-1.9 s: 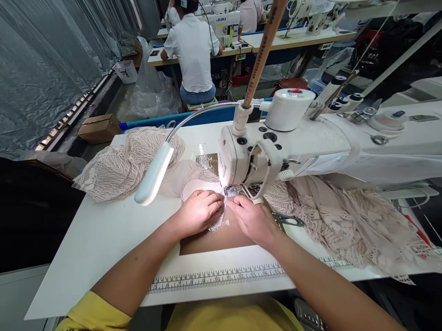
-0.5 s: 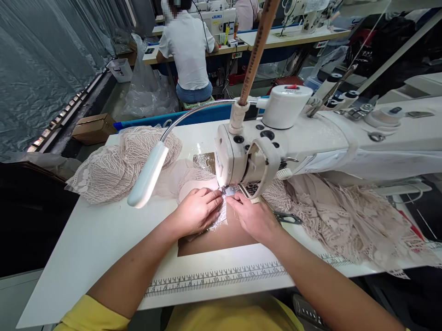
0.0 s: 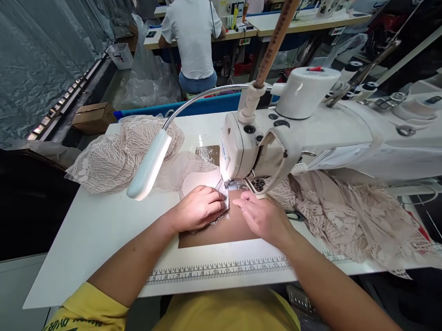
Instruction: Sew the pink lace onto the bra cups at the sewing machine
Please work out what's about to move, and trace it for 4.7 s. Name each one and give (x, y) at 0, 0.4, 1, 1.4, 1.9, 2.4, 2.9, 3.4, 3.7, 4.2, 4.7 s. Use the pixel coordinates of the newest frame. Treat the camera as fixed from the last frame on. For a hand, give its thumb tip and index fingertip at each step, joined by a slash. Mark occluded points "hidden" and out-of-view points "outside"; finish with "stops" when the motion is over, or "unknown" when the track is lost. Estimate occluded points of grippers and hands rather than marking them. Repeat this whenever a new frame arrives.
pink lace bra with padded cups: (195, 177) (193, 178) (194, 177) (194, 177) (195, 174) (194, 172) (191, 182) (191, 192) (191, 190) (191, 189) (188, 181)
left hand: (223, 213)/(225, 208) (222, 213)/(226, 209) (224, 209)/(228, 203) (223, 206)/(227, 199) (221, 203)/(227, 196) (218, 197)/(227, 189) (219, 206)/(216, 196) (224, 211)/(227, 200) (225, 209)/(230, 197) (223, 208)/(229, 196) (220, 200)/(225, 188)
right hand: (248, 204)/(236, 204) (244, 209)/(234, 210) (242, 214)/(232, 215) (242, 213)/(234, 216) (243, 203)/(231, 199) (248, 196)/(237, 189) (248, 192)/(245, 194) (238, 207)/(231, 206) (237, 212)/(231, 211) (238, 209)/(230, 205) (239, 207)/(229, 204)

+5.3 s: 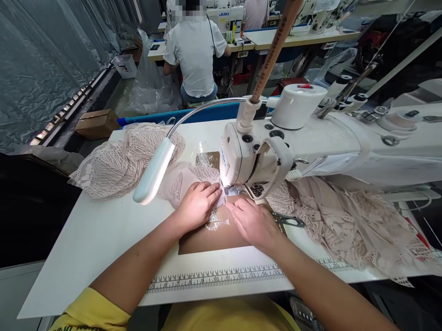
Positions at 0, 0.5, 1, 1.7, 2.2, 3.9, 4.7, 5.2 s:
pink lace bra with padded cups: (189, 184) (185, 183) (171, 218) (166, 225) (170, 219) hidden (192, 248) (187, 240)
black thread snips: (287, 220) (287, 220) (278, 224) (283, 223) (232, 282) (244, 249) (225, 215) (222, 220)
left hand: (213, 201)/(223, 191) (210, 199)/(214, 188) (194, 280)/(199, 264) (194, 247)/(188, 256) (196, 266)/(202, 250) unknown
right hand: (238, 210)/(226, 203) (240, 207)/(231, 198) (282, 229)/(273, 215) (295, 230)/(279, 214) (233, 272)/(219, 262) (231, 248)/(223, 245) (215, 216)/(224, 227) (217, 224)/(212, 216)

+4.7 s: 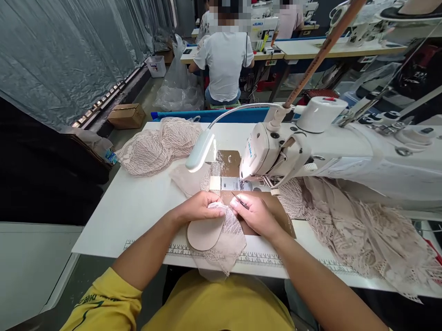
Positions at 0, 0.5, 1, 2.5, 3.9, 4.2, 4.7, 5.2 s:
black thread snips: (242, 202) (238, 206) (236, 206) (237, 208) (245, 200) (238, 209) (239, 203) (233, 209)
left hand: (227, 215)/(221, 214) (223, 204)/(222, 208) (221, 214)/(223, 214) (215, 212)/(219, 204) (215, 209)/(210, 212) (218, 212)/(219, 201) (230, 215)/(230, 212) (226, 210)/(227, 210)
right hand: (233, 201)/(239, 212) (234, 208)/(229, 202) (232, 208)/(228, 205) (229, 211)/(231, 216) (236, 201)/(239, 206) (230, 213)/(228, 214) (235, 206)/(229, 199) (231, 211)/(226, 208)

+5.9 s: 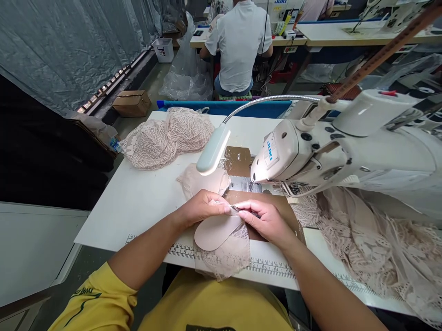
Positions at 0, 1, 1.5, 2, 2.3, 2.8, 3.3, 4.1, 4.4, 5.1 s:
pink lace bra with padded cups: (216, 222) (218, 224) (218, 225) (221, 230) (221, 227) (238, 239) (235, 241) stops
black thread snips: (242, 211) (242, 211) (241, 212) (245, 201) (219, 243) (254, 210) (248, 206) (248, 207) (249, 204) (242, 204)
left hand: (233, 210)/(232, 211) (235, 211)/(234, 211) (236, 214)/(231, 218) (230, 214)/(223, 212) (223, 185)/(226, 168) (228, 195)/(219, 197) (225, 207)/(227, 195) (231, 209)/(229, 203) (234, 206)/(230, 208) (236, 207)/(228, 212)
right hand: (239, 212)/(232, 209) (237, 214)/(230, 208) (236, 214)/(229, 209) (242, 206)/(240, 199) (230, 235)/(220, 238) (241, 209)/(242, 210) (241, 204)/(244, 214) (237, 206)/(237, 212) (242, 205)/(236, 194) (239, 206)/(236, 206)

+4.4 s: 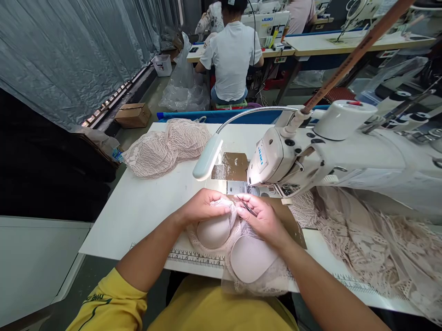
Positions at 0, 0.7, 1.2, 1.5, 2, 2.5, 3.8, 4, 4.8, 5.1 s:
pink lace bra with padded cups: (233, 245) (235, 245) (235, 250) (236, 251) (241, 253) (246, 253) (250, 234) (248, 233) (244, 233) (244, 234)
black thread snips: (247, 207) (240, 207) (237, 210) (240, 211) (245, 209) (256, 205) (252, 211) (252, 211) (250, 211) (254, 210)
left hand: (231, 209)/(229, 211) (234, 210)/(226, 216) (236, 216)/(223, 219) (237, 219)/(227, 220) (234, 215)/(227, 215) (230, 209)/(223, 212) (242, 206)/(249, 191) (239, 205)/(248, 191) (240, 200)/(249, 193) (238, 197)/(247, 189)
right hand: (239, 208)/(234, 198) (237, 210)/(234, 210) (235, 210)/(233, 214) (233, 214)/(230, 205) (235, 209)/(235, 212) (246, 210)/(251, 213) (259, 212)/(249, 198) (259, 213)/(248, 200) (259, 214)/(247, 201) (257, 210)/(247, 201)

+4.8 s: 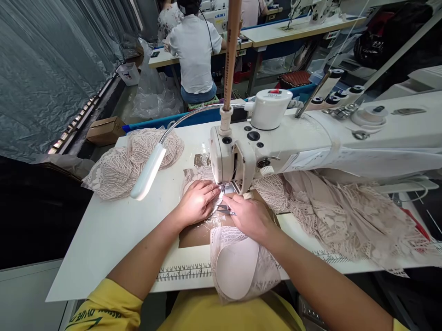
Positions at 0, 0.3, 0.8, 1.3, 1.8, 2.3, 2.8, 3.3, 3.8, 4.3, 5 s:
pink lace bra with padded cups: (222, 234) (222, 236) (215, 257) (206, 266) (201, 259) (202, 259) (201, 262) (208, 261) (153, 264) (89, 169) (122, 173)
black thread snips: (227, 210) (229, 208) (233, 207) (212, 209) (210, 210) (206, 214) (204, 215) (249, 223) (206, 220) (148, 165) (203, 226)
left hand: (213, 201)/(222, 193) (211, 199)/(220, 188) (199, 211)/(205, 208) (195, 211)/(193, 216) (197, 216)/(198, 216) (201, 221)/(200, 224) (203, 224)/(192, 228) (200, 228)/(201, 223) (154, 232)/(156, 237) (113, 176)/(112, 171) (204, 232)/(208, 221)
right hand: (235, 211)/(223, 200) (231, 208)/(222, 201) (229, 208)/(222, 203) (206, 216)/(205, 212) (203, 214)/(202, 210) (202, 217)/(200, 214) (203, 218)/(202, 218) (235, 235)/(236, 226) (196, 222)/(198, 228) (145, 166)/(134, 163) (346, 208)/(343, 203)

